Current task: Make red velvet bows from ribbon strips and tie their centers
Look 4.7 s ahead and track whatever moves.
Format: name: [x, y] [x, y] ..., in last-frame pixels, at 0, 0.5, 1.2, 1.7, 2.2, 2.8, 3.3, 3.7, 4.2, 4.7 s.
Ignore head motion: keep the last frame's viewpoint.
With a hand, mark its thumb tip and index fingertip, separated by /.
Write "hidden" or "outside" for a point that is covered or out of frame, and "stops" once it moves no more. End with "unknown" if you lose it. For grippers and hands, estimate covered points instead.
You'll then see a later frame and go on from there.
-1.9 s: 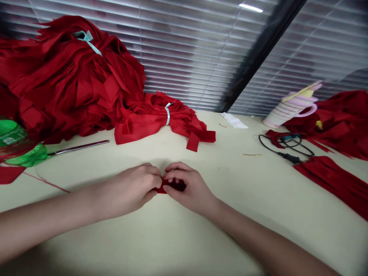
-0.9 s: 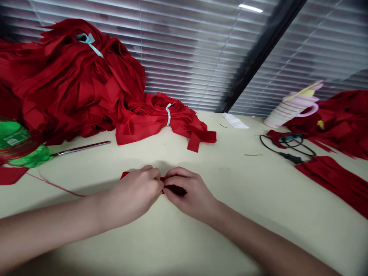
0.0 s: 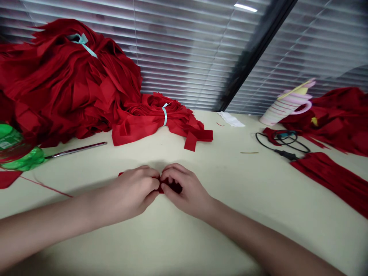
left hand: [159, 190]/[160, 196] [153, 184]/[156, 193] [154, 184]/[155, 192] [153, 184]/[157, 191] [153, 181]/[157, 188] [153, 180]/[157, 190] [157, 181]/[158, 189] [155, 179]/[157, 188] [152, 181]/[150, 190] [156, 182]/[156, 188]

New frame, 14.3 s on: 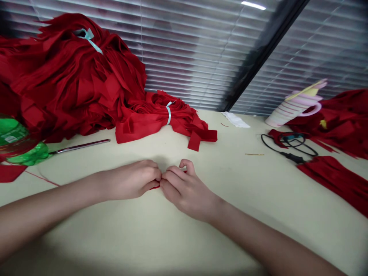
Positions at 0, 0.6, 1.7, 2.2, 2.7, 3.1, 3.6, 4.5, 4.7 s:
red velvet ribbon strip: [159, 185] [159, 184] [162, 183] [160, 182] [161, 182] [160, 182] [157, 176] [160, 184] [157, 181]
left hand: [159, 182]/[155, 188] [160, 183]/[158, 190] [159, 180]/[157, 187] [160, 180]/[156, 189] [159, 179]/[159, 188] [161, 181]/[159, 189] [155, 176]/[154, 183] [162, 185]/[157, 190] [163, 178]/[161, 184]
right hand: [169, 182]/[167, 187] [168, 184]/[165, 186] [165, 176]/[162, 183] [164, 184]/[164, 189] [162, 183]/[162, 187] [163, 182]/[163, 188] [183, 181]/[176, 161] [197, 166]/[201, 161] [201, 150]/[206, 148]

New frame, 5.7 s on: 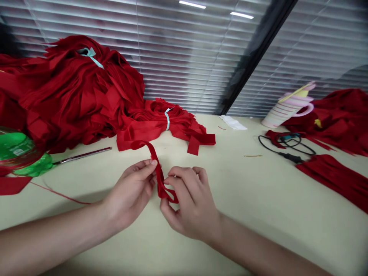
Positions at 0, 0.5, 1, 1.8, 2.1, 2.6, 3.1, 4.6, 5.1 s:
red velvet ribbon strip: [159, 172] [161, 168] [156, 158] [155, 159] [91, 138] [40, 182] outside hidden [51, 190]
thin red thread: [61, 194] [61, 194] [61, 194] [61, 194] [61, 194] [61, 194] [9, 197] outside [63, 176]
left hand: [158, 163]/[155, 165] [156, 164]/[154, 165] [150, 149]/[150, 150] [151, 142]/[154, 146] [75, 122]/[83, 125] unknown
right hand: [168, 193]/[166, 186] [168, 180]/[169, 178] [179, 179]/[177, 188] [176, 195]/[183, 212] [168, 214]/[176, 224] [60, 188]/[71, 183] [53, 185]/[52, 186] [27, 203]/[33, 207] [101, 173]/[105, 179]

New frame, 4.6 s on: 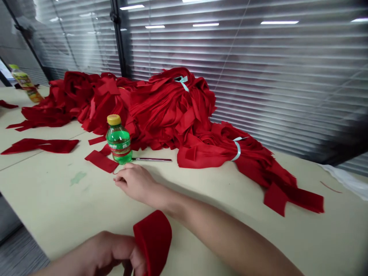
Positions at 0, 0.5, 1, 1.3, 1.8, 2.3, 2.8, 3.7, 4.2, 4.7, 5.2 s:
red velvet ribbon strip: hidden [150, 191] [196, 211] [195, 212] [195, 217] [198, 220] [195, 215] [196, 217] [198, 214] [197, 215] [194, 209]
thin red thread: [114, 172] [170, 188] [166, 188] [158, 186] stops
right hand: [117, 183]/[118, 188] [180, 190]/[180, 197] [210, 213]/[207, 217] [203, 211]/[202, 218] [197, 219]/[204, 221] [197, 219]/[207, 222] [196, 215]/[201, 211] [199, 220]/[202, 224] [200, 214]/[204, 221] [200, 217]/[206, 224] [200, 215]/[203, 215]

